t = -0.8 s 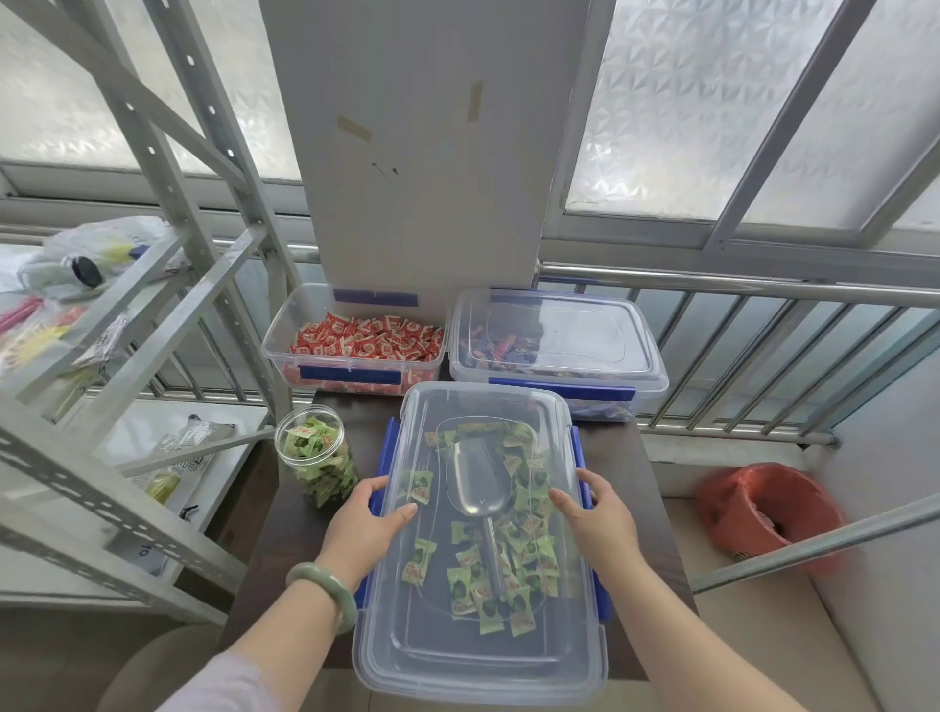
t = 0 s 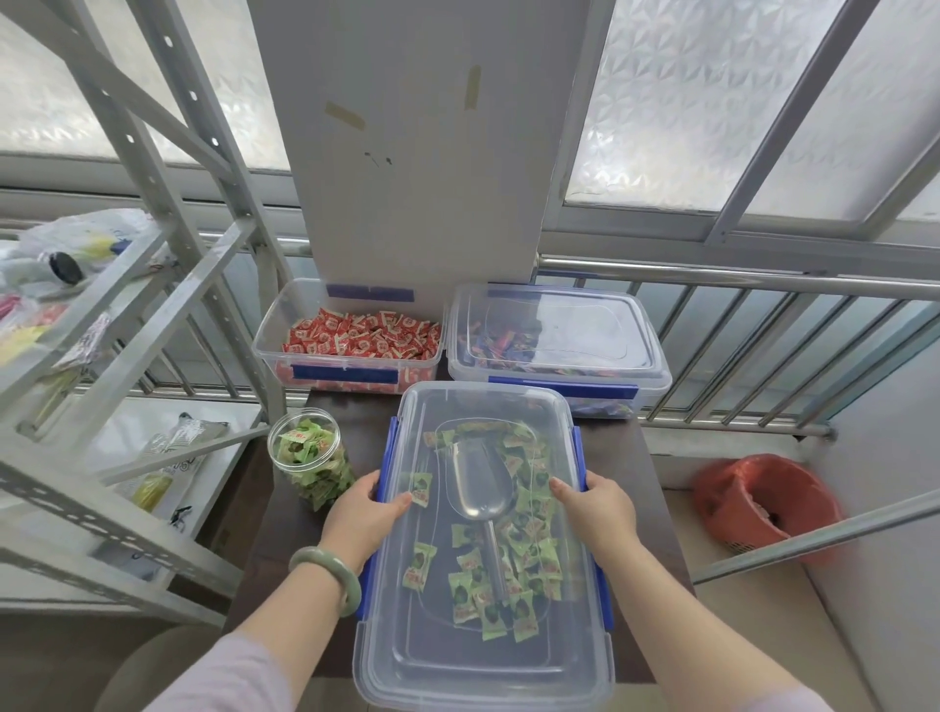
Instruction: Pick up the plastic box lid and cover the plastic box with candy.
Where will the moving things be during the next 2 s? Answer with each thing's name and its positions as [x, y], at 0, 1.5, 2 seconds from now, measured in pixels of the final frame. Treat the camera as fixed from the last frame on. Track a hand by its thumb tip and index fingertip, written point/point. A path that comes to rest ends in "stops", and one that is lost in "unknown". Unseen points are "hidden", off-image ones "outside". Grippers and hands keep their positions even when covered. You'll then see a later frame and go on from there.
left hand: [409, 493]/[396, 473] [415, 481]/[401, 455] [422, 492]/[384, 453]
right hand: [553, 477]/[563, 487] [560, 471]/[580, 504] [558, 484]/[583, 468]

